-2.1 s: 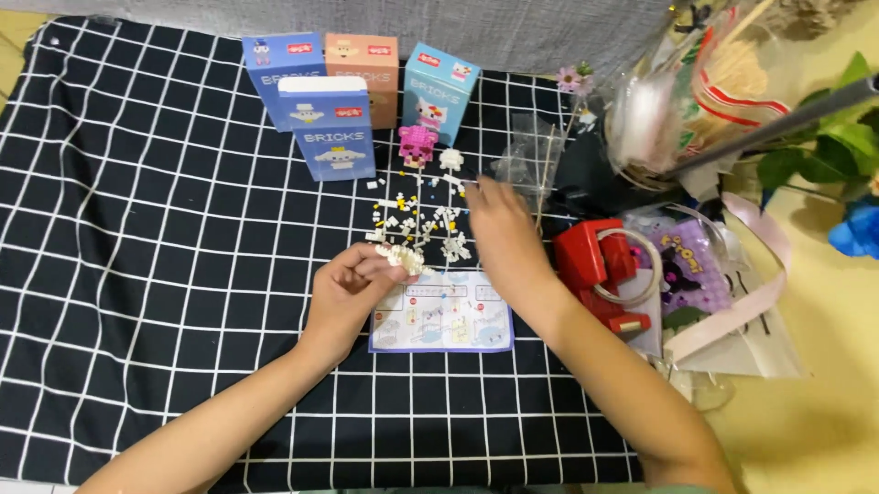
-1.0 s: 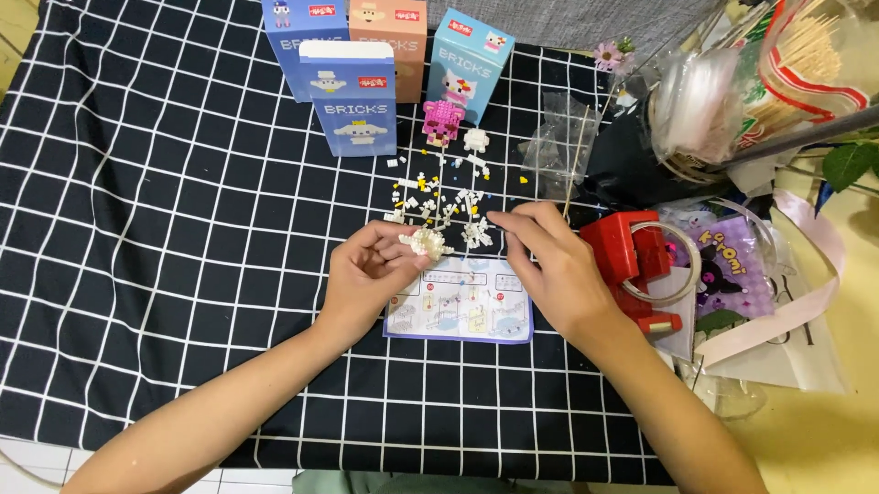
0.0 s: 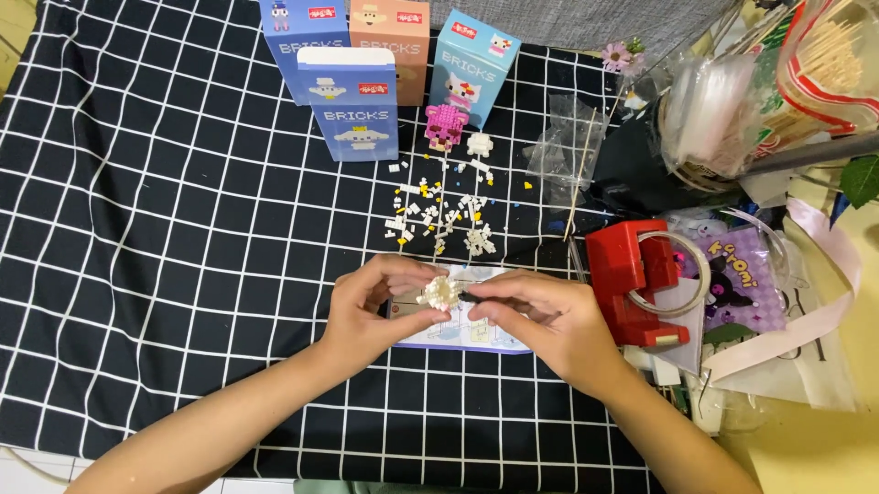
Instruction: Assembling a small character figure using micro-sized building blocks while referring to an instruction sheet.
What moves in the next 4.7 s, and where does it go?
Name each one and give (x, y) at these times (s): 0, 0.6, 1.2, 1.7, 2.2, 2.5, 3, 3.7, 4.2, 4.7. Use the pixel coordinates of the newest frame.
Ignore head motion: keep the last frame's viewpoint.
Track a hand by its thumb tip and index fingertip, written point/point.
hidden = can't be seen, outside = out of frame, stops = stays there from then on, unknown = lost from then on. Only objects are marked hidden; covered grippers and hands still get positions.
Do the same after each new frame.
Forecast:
partly built white brick figure: (439, 292) (441, 307) (440, 305) (438, 311) (437, 315) (434, 313) (436, 319) (439, 311) (438, 322) (438, 302)
small black brick separator tool: (470, 296) (463, 314) (474, 307) (460, 315) (458, 320) (456, 319) (457, 322) (457, 318) (458, 326) (456, 310)
left hand: (450, 315)/(434, 276) (450, 339)/(438, 296) (448, 334)/(437, 294) (450, 340)/(441, 297) (450, 340)/(445, 302) (450, 340)/(441, 302) (453, 343)/(441, 309) (446, 341)/(446, 293) (452, 350)/(449, 313) (451, 326)/(448, 281)
right hand: (487, 310)/(471, 290) (475, 334)/(462, 305) (477, 322)/(468, 296) (475, 326)/(462, 310) (472, 331)/(459, 315) (470, 332)/(457, 316) (469, 334)/(458, 319) (468, 334)/(460, 316) (471, 335)/(460, 322) (471, 323)/(457, 303)

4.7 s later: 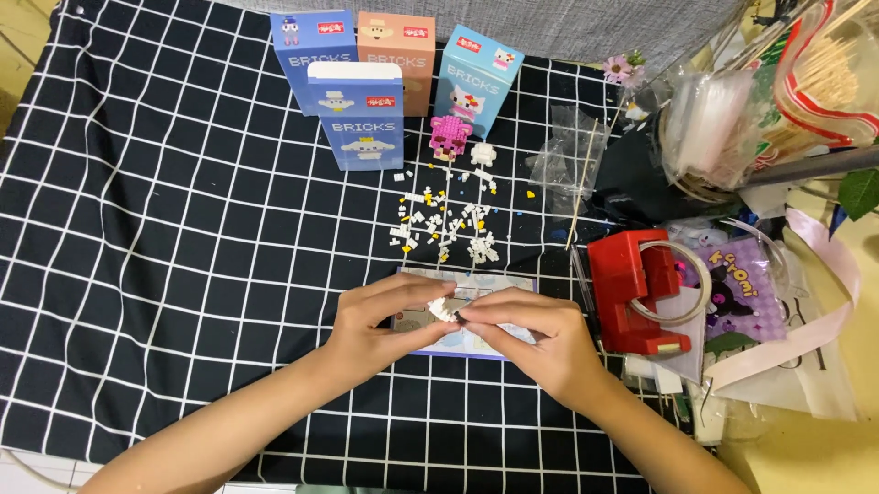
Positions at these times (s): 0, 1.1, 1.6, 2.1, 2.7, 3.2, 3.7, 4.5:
partly built white brick figure: (442, 310) (440, 310) (443, 307) (441, 317) (443, 335) (439, 332) (440, 336) (448, 341)
small black brick separator tool: (460, 318) (460, 319) (460, 317) (464, 325) (465, 336) (462, 333) (463, 337) (468, 350)
left hand: (455, 334)/(452, 289) (449, 333)/(447, 286) (449, 330)/(451, 278) (459, 339)/(455, 319) (466, 351)/(453, 342) (463, 347)/(449, 335) (466, 355)/(450, 344) (464, 373)/(447, 326)
right hand: (475, 331)/(461, 311) (467, 334)/(459, 314) (467, 332)/(459, 309) (472, 328)/(458, 316) (474, 336)/(461, 327) (471, 342)/(459, 325) (473, 345)/(460, 330) (475, 351)/(461, 341)

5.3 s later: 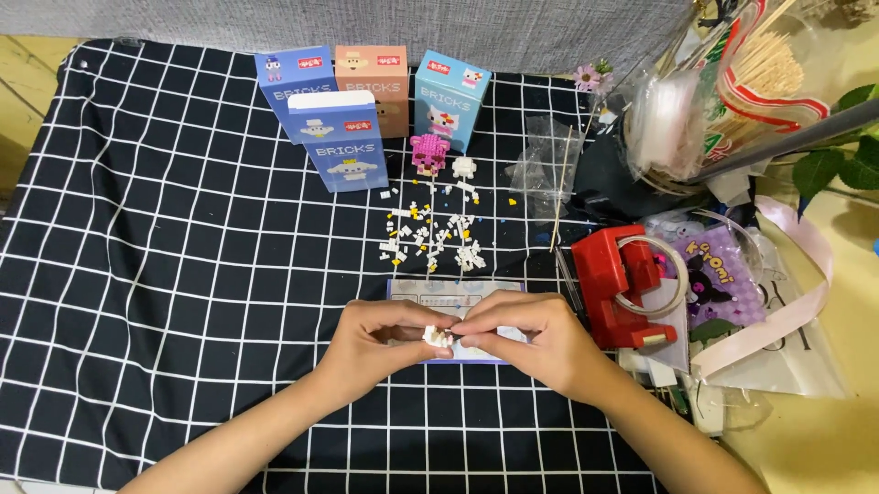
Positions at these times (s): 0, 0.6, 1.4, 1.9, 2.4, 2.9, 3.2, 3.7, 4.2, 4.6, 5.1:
partly built white brick figure: (438, 336) (428, 346) (433, 348) (434, 356) (437, 356) (438, 358) (439, 364) (442, 369) (443, 373) (441, 374) (442, 361)
small black brick separator tool: (455, 335) (485, 300) (457, 329) (449, 348) (463, 343) (477, 337) (465, 338) (464, 340) (462, 342) (459, 342) (474, 319)
left hand: (452, 354)/(454, 323) (414, 350)/(425, 340) (414, 358)/(424, 342) (413, 361)/(424, 347) (416, 360)/(425, 347) (422, 359)/(429, 344) (430, 354)/(434, 339) (424, 360)/(442, 345) (428, 370)/(438, 354) (430, 366)/(440, 350) (432, 361)/(438, 341)
right hand: (469, 339)/(450, 332) (490, 310)/(486, 299) (466, 336)/(458, 323) (460, 353)/(450, 345) (467, 348)/(459, 342) (481, 349)/(452, 351) (465, 365)/(446, 349) (464, 365)/(451, 350) (466, 368)/(448, 359) (456, 372)/(449, 364) (470, 349)/(473, 346)

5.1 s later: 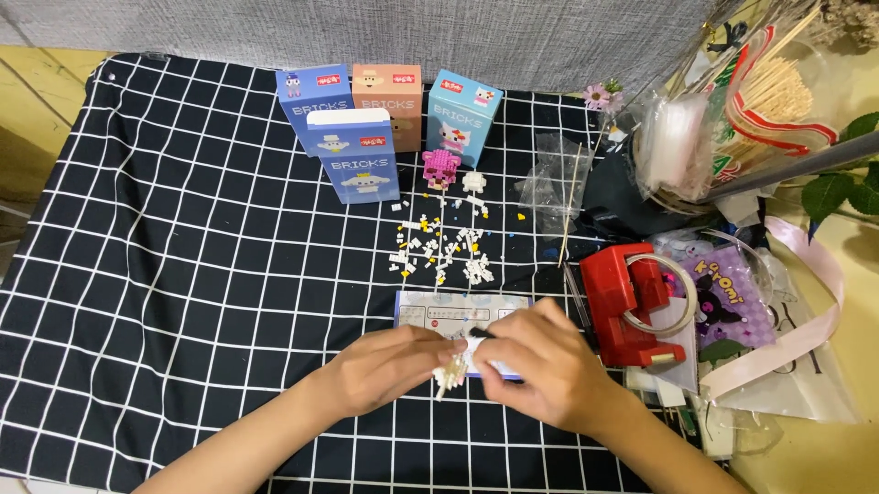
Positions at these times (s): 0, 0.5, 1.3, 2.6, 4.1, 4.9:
partly built white brick figure: (449, 375) (449, 359) (452, 369) (435, 332) (443, 318) (438, 340)
small black brick separator tool: (482, 333) (477, 334) (466, 342) (464, 316) (479, 332) (474, 351)
left hand: (439, 375)/(446, 355) (449, 366)/(444, 341) (452, 377)/(448, 357) (426, 329)/(440, 333) (445, 333)/(452, 314) (446, 354)/(449, 328)
right hand: (477, 363)/(481, 361) (455, 377)/(459, 348) (458, 377)/(459, 363) (455, 351)/(451, 339) (475, 346)/(487, 335) (461, 360)/(468, 348)

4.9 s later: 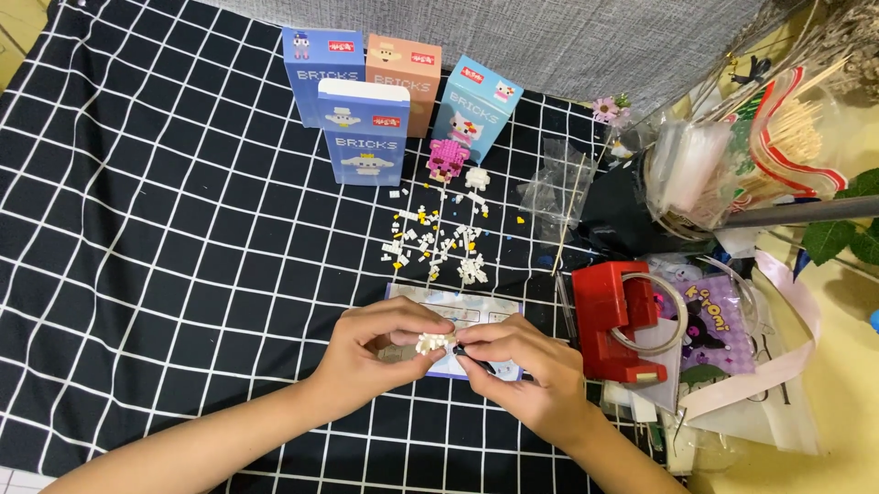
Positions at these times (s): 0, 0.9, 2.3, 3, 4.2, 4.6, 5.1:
small black brick separator tool: (472, 358) (470, 368) (471, 365) (457, 345) (462, 358) stops

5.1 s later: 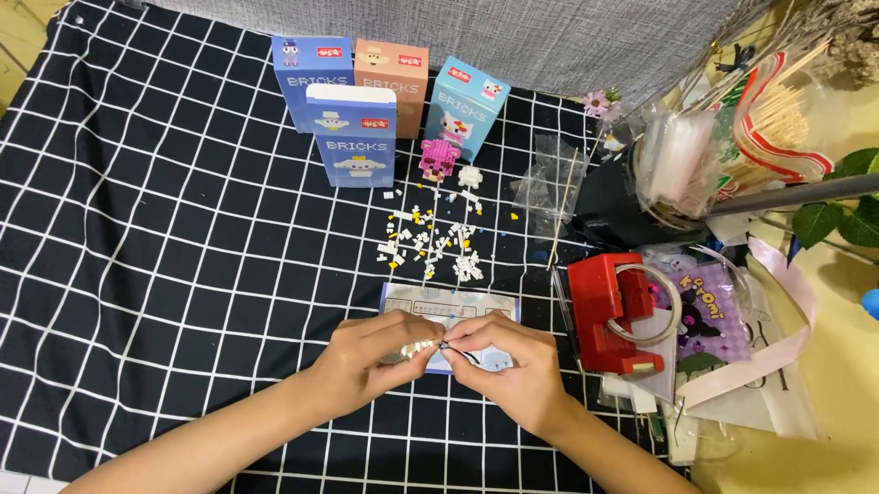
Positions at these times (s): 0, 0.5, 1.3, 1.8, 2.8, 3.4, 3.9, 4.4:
right hand: (445, 357)/(455, 353) (450, 362)/(456, 355) (439, 358)/(453, 353) (442, 360)/(453, 353) (446, 362)/(453, 351) (451, 365)/(457, 356) (459, 358)/(458, 347) (462, 341)/(456, 343)

